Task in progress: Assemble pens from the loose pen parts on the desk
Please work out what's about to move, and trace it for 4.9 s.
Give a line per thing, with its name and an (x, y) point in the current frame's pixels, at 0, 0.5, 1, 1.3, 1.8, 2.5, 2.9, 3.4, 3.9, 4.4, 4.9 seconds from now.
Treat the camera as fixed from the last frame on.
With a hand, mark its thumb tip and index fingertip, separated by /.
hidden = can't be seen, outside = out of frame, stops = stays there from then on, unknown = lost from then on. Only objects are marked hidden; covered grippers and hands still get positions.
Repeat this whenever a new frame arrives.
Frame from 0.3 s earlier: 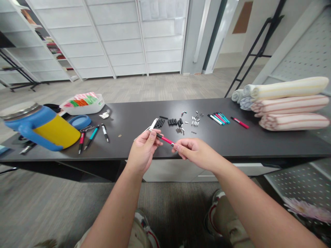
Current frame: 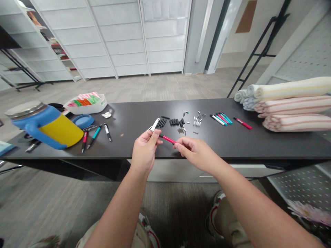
red pen barrel: (170, 141) (175, 143) (175, 144) (177, 143) (177, 144) (182, 141) (181, 139) (183, 140) (188, 140) (191, 139) (194, 137)
black pen grip section: (161, 136) (169, 140) (170, 141) (171, 141) (172, 142) (172, 137) (171, 137) (169, 138) (161, 136) (159, 135) (156, 132)
left hand: (159, 131)/(160, 133) (168, 136)/(168, 135) (169, 137)/(170, 137) (169, 137)/(170, 137) (170, 138)/(171, 138) (172, 131)/(168, 138) (170, 138)/(169, 137) (173, 142)/(173, 136) (168, 138)/(169, 136) (169, 136)/(167, 135) (161, 131)/(162, 130)
right hand: (175, 145)/(178, 152) (176, 143)/(179, 151) (175, 145)/(178, 150) (177, 142)/(176, 149) (176, 143)/(175, 150) (175, 141)/(175, 141) (176, 141)/(175, 140) (177, 141)/(176, 141) (183, 142)/(181, 141) (185, 140)/(183, 140) (188, 138)/(185, 138)

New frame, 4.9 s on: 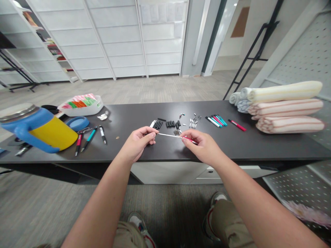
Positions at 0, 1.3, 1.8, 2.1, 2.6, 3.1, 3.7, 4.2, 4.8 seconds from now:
red pen barrel: (189, 140) (198, 127) (197, 127) (188, 134) (190, 137) stops
white ink refill: (170, 136) (187, 116) (186, 117) (173, 128) (172, 131) stops
left hand: (156, 134)/(158, 132) (178, 134)/(175, 131) (174, 137)/(171, 137) (160, 124)/(157, 127) (160, 125)/(158, 128) (161, 125)/(159, 129) (160, 129)/(158, 131) stops
right hand: (183, 140)/(181, 140) (197, 126)/(195, 126) (195, 127)/(193, 127) (185, 135)/(183, 135) (184, 136)/(182, 136) (184, 136)/(182, 136) stops

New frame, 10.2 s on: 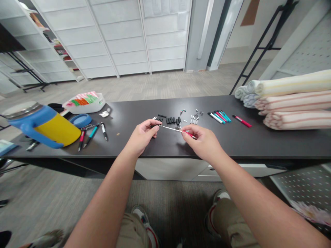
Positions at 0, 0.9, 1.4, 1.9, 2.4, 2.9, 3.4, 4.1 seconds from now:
black pen grip section: (152, 125) (155, 131) stops
left hand: (160, 127)/(161, 124) (165, 132)/(166, 130) stops

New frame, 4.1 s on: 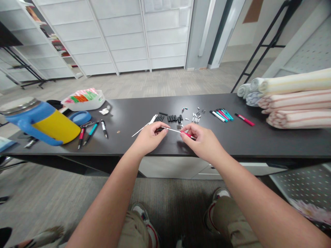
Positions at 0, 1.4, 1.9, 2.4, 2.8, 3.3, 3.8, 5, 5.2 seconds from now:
red pen barrel: (188, 135) (188, 135) (187, 135) (188, 135) (188, 135) (188, 134) (187, 134) (203, 126) (202, 127)
black pen grip section: (159, 130) (159, 130) (159, 130) (158, 130) (158, 129) (158, 129) (160, 129) (151, 119) (149, 118)
white ink refill: (174, 130) (174, 130) (174, 130) (174, 130) (174, 130) (174, 129) (174, 129) (197, 113) (197, 114)
left hand: (168, 130)/(170, 129) (168, 130)/(170, 130) (168, 130)/(169, 130) (168, 130)/(170, 130) (168, 130)/(169, 129) (167, 129)/(168, 128) (167, 129)/(170, 130) (158, 122)/(156, 118) (152, 120)/(151, 117)
right hand: (182, 136)/(182, 135) (182, 136)/(182, 135) (182, 135)/(182, 134) (182, 135)/(182, 134) (182, 135)/(182, 135) (183, 135)/(182, 134) (182, 135)/(181, 134) (201, 115)/(194, 119) (200, 116)/(195, 120)

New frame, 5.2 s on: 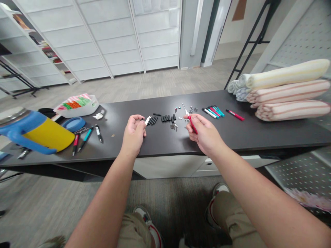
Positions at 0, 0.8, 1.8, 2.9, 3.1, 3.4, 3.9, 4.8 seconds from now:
red pen barrel: (192, 125) (180, 127) (179, 131) (179, 132) stops
black pen grip section: (142, 120) (148, 123) (151, 124) (151, 123) (151, 124) (153, 125) (155, 126) (159, 127)
white ink refill: (187, 113) (170, 122) (166, 126) stops
left hand: (145, 122)/(143, 119) (147, 118)/(145, 119) (158, 125)/(157, 121) (153, 122)/(151, 124) (154, 123)/(152, 124) (158, 125)/(156, 126) (162, 128)/(160, 129) (160, 125)/(158, 127)
right hand: (190, 115)/(186, 119) (176, 128)/(175, 126) (174, 132)/(173, 131) (174, 132)/(173, 133) stops

